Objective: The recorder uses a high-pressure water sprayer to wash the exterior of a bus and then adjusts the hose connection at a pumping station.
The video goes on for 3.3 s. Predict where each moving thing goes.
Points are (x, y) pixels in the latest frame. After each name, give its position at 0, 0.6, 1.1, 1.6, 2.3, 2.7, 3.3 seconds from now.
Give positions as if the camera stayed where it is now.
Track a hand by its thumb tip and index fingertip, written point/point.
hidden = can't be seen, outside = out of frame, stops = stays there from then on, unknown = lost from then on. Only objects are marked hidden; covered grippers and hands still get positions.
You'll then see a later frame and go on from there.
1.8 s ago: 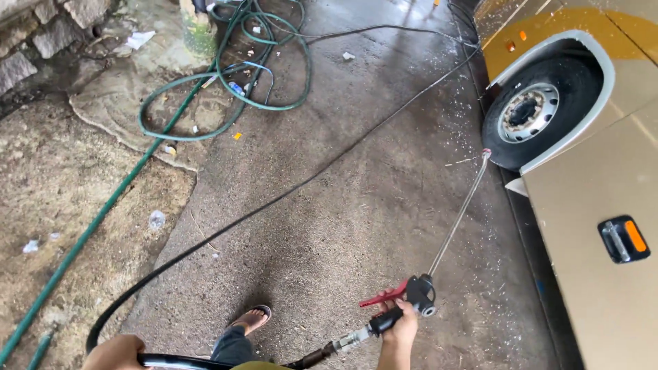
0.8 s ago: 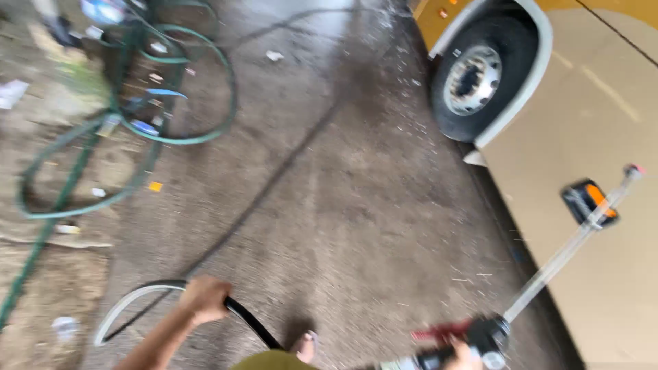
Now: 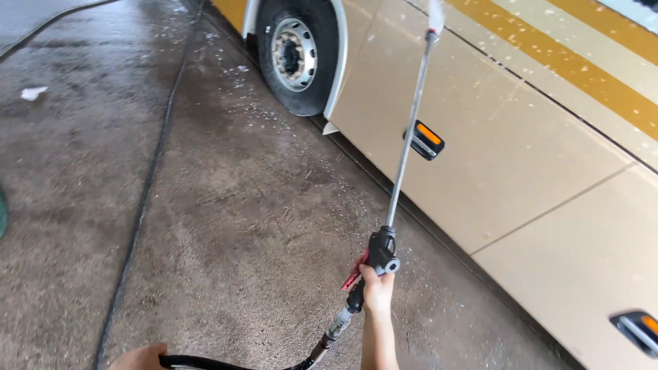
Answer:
pressure spray gun with red trigger and metal lance: (381, 250) (435, 348) (422, 285) (303, 156) (176, 15) outside outside
black high-pressure hose: (204, 363) (223, 357) (216, 361) (159, 280) (113, 159) (70, 106) outside
left hand: (167, 368)/(160, 363) (200, 338)/(193, 334) (191, 356)/(186, 353) (112, 286)/(108, 286) (73, 171)/(67, 178) (39, 118)/(33, 122) outside
right hand: (362, 267)/(364, 256) (407, 358)/(416, 345) (381, 283)/(384, 266) (287, 174)/(290, 162) (170, 35)/(168, 26) outside outside

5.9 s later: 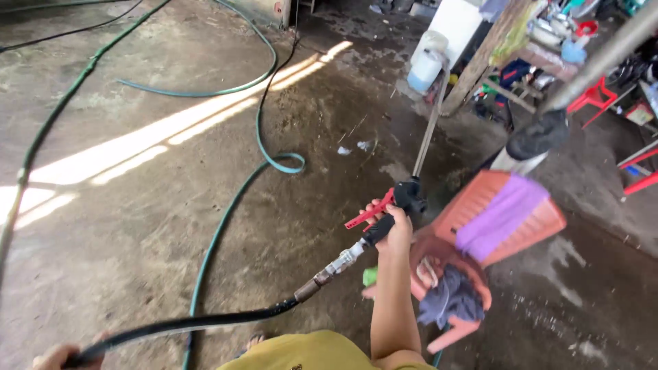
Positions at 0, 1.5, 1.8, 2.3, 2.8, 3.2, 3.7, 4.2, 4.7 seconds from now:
pressure spray gun with red trigger and metal lance: (408, 197) (402, 4) outside outside outside outside outside outside outside
black high-pressure hose: (175, 325) (342, 13) outside outside outside outside outside outside outside
left hand: (98, 313)/(77, 319) outside outside outside outside outside outside outside outside
right hand: (390, 206)/(386, 198) (401, 3)/(397, 5) outside outside outside outside outside outside outside

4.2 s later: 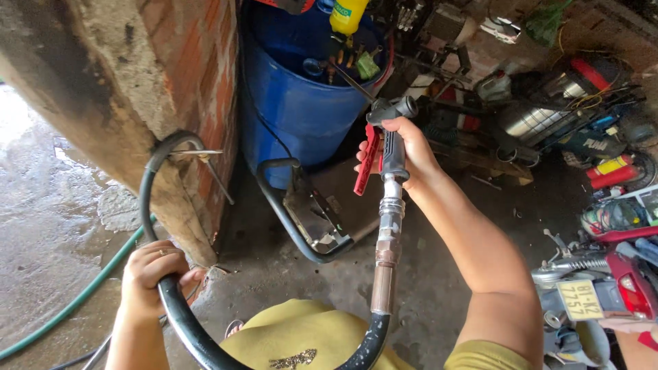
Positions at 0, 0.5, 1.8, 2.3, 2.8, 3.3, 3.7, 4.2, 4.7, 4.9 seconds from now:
pressure spray gun with red trigger and metal lance: (388, 112) (333, 114) (314, 82) (311, 81) (311, 81) (312, 85) stops
black high-pressure hose: (200, 342) (247, 267) (262, 186) (263, 184) (266, 185) (270, 189) (272, 192) (278, 195) stops
left hand: (206, 269)/(182, 276) (227, 292)/(201, 271) (254, 206)/(235, 207) (252, 205)/(230, 209) (258, 206)/(235, 211) (263, 209)/(242, 213) (266, 209)/(239, 217) (273, 212)/(250, 214) stops
right hand: (389, 121)/(370, 131) (333, 95)/(324, 112) (309, 68)/(310, 80) (306, 68)/(308, 77) (305, 70)/(307, 79) (306, 72)/(308, 83) (308, 72)/(309, 86) stops

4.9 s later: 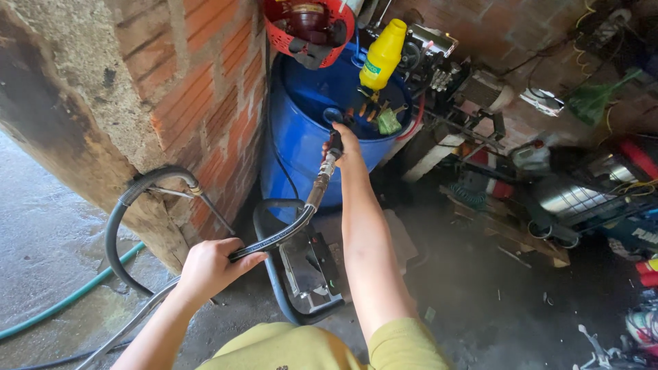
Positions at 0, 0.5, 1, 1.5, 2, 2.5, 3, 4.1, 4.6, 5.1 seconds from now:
black high-pressure hose: (272, 241) (276, 235) (267, 242) (270, 249) (270, 247) (271, 245) (267, 244) (265, 241) (265, 245) (262, 249)
left hand: (263, 259)/(240, 257) (266, 255)/(241, 258) (258, 261)/(233, 266) (261, 269)/(235, 272) (260, 268)/(236, 270) (262, 267)/(237, 268) (257, 265)/(233, 268) (257, 263)/(231, 267) (254, 269)/(231, 271) (248, 275)/(228, 275)
right hand: (335, 122)/(332, 136) (325, 130)/(324, 139) (319, 129)/(323, 133) (323, 133)/(326, 137) (323, 131)/(326, 136) (326, 131)/(328, 136) (323, 130)/(326, 135) (327, 128)/(323, 140) (327, 131)/(329, 135) (335, 130)/(335, 139)

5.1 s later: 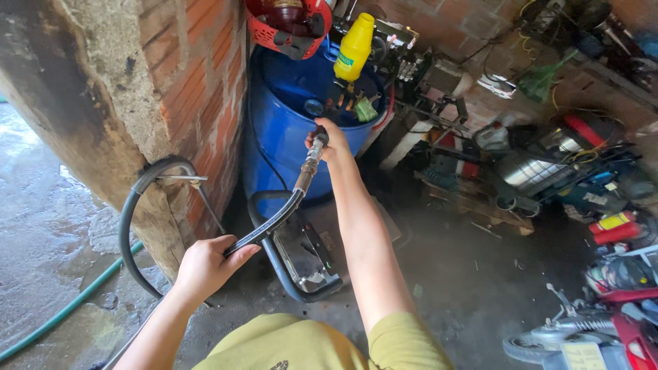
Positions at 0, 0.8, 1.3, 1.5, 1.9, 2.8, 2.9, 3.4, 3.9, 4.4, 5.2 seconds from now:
pressure spray gun with red trigger and metal lance: (323, 127) (350, 145) (453, 248) outside outside outside outside outside hidden hidden hidden
black high-pressure hose: (265, 228) (229, 351) outside outside outside outside outside outside outside hidden hidden
left hand: (256, 252)/(235, 256) outside outside outside outside outside outside outside outside unknown
right hand: (317, 117)/(317, 127) (347, 133)/(333, 148) (424, 283)/(396, 243) outside outside outside outside outside unknown

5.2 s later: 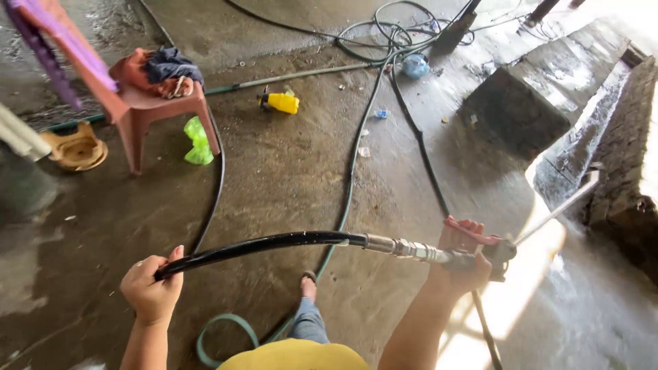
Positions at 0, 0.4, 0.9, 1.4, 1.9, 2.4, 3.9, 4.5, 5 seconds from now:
pressure spray gun with red trigger and metal lance: (498, 256) (467, 116) (432, 30) outside outside outside outside outside outside
black high-pressure hose: (252, 246) (285, 164) (292, 88) (303, 19) outside outside outside outside outside
left hand: (180, 248)/(166, 270) (227, 162)/(222, 178) (250, 84)/(245, 96) (265, 7)/(262, 17) outside outside outside outside outside
right hand: (482, 252)/(482, 225) (455, 116)/(452, 104) (424, 33)/(421, 23) outside outside outside outside outside outside

